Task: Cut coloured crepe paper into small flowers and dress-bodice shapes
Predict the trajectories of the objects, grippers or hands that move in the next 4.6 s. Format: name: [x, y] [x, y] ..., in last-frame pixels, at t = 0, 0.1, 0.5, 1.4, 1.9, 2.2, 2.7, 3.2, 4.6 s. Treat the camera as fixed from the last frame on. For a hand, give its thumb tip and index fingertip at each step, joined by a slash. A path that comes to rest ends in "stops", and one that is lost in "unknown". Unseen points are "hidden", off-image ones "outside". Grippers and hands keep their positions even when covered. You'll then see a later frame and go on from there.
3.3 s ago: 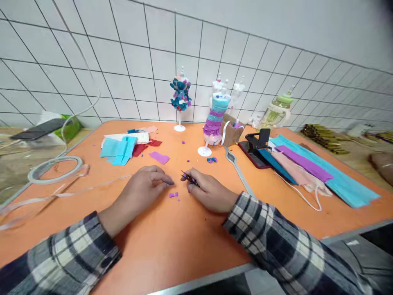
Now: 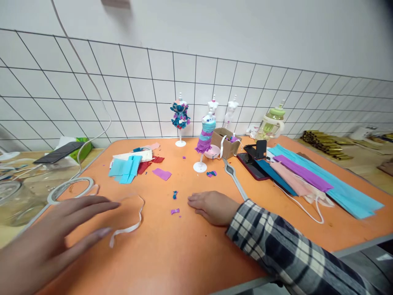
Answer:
small purple and teal crepe paper flower: [175, 211] [175, 211] [175, 211] [175, 211] [175, 211] [175, 211] [177, 192] [173, 199] [174, 203]
right hand: [198, 209]/[189, 209] [200, 212]/[194, 214] [187, 165]/[180, 160] [234, 131]/[230, 129] [235, 136]/[233, 134] [191, 190]/[186, 188] [178, 194]/[176, 196] [175, 203]/[173, 198] [179, 207]/[177, 205]

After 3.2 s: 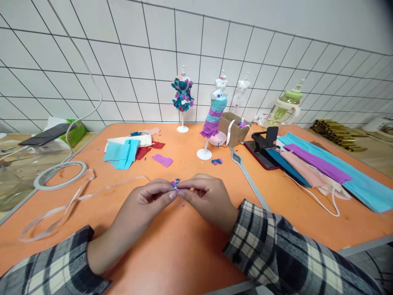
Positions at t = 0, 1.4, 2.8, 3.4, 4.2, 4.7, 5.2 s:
small purple and teal crepe paper flower: [175, 187] [177, 191] [181, 195] [179, 196] [178, 196] [177, 200] [176, 205]
left hand: [178, 193]/[177, 197] [179, 196]/[179, 201] [182, 202]/[182, 204] [180, 195]/[177, 203] [179, 192]/[177, 197] [177, 193]/[176, 201] [177, 197]/[175, 204]
right hand: [178, 191]/[175, 186] [182, 196]/[180, 193] [183, 196]/[185, 196] [181, 195]/[181, 194] [181, 195]/[181, 195] [181, 197]/[178, 196] [182, 203]/[182, 204]

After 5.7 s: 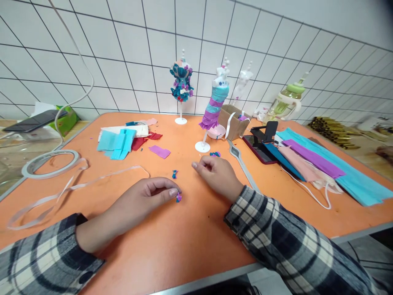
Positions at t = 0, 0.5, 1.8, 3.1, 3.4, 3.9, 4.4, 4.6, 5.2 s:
small purple and teal crepe paper flower: [179, 197] [177, 193] [176, 187] [179, 190] [176, 189] [175, 190] [175, 193] [177, 192] [178, 191]
left hand: [180, 192]/[181, 198] [177, 188]/[176, 189] [177, 192]/[178, 196] [177, 190]/[175, 194] [175, 189]/[175, 192] [174, 189]/[175, 192] [173, 193]/[171, 200] [172, 191]/[171, 196] [180, 194]/[174, 201]
right hand: [194, 167]/[198, 173] [179, 191]/[178, 192] [179, 192]/[178, 191] [178, 192]/[181, 191] [176, 193]/[181, 192] [176, 190]/[177, 185] [179, 193]/[178, 191] [180, 192]/[181, 192] [177, 189]/[177, 184]

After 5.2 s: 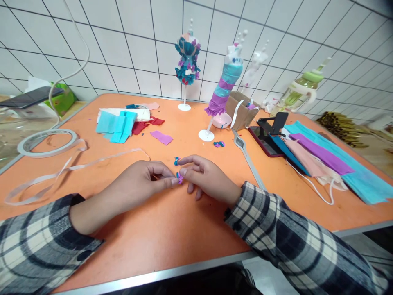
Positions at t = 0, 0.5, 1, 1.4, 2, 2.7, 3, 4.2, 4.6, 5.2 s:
small purple and teal crepe paper flower: [180, 178] [179, 182] [182, 176] [186, 172] [184, 172] stops
left hand: [182, 180]/[175, 187] [178, 183]/[174, 189] [180, 181]/[178, 179] [181, 172]/[181, 171] [179, 170]/[181, 167] [181, 173]/[182, 172] [181, 173]/[181, 171] [175, 171]/[179, 175] [177, 169]/[182, 173] [177, 169]/[183, 172]
right hand: [178, 176]/[179, 171] [180, 184]/[181, 173] [187, 178]/[186, 173] [189, 172]/[185, 165] [188, 169]/[184, 170] [188, 172]/[187, 173] [189, 171]/[186, 171] [188, 170]/[189, 172] [189, 169]/[190, 171] [186, 171]/[187, 171]

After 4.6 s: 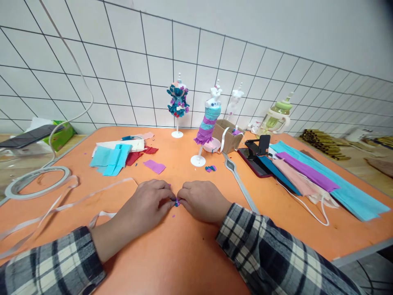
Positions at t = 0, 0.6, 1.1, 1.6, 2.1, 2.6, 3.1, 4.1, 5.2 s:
small purple and teal crepe paper flower: [177, 202] [176, 202] [177, 202] [177, 202] [177, 201] [177, 201] [175, 201] [175, 202] [180, 194]
left hand: [171, 200]/[176, 203] [171, 199]/[176, 202] [171, 199]/[177, 201] [172, 199]/[178, 202] [170, 200]/[173, 203] [171, 200]/[172, 203] [172, 200]/[175, 200] [171, 198]/[176, 202] [174, 193]/[177, 192]

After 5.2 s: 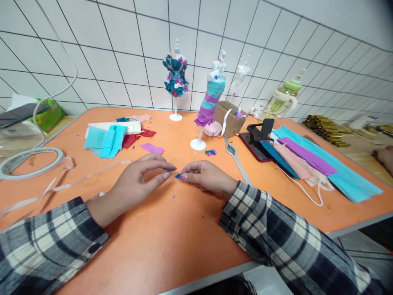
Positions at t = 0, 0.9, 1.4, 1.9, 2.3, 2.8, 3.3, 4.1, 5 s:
small purple and teal crepe paper flower: [179, 176] [175, 181] [175, 181] [176, 176] [177, 183] [177, 183] [182, 187] stops
left hand: [172, 174]/[176, 174] [174, 179]/[173, 183] [174, 179]/[172, 182] [174, 172]/[174, 167] [178, 180]/[174, 183] [179, 183]/[176, 183] [176, 181]/[176, 177] [176, 187]/[177, 188] [176, 188]/[176, 189]

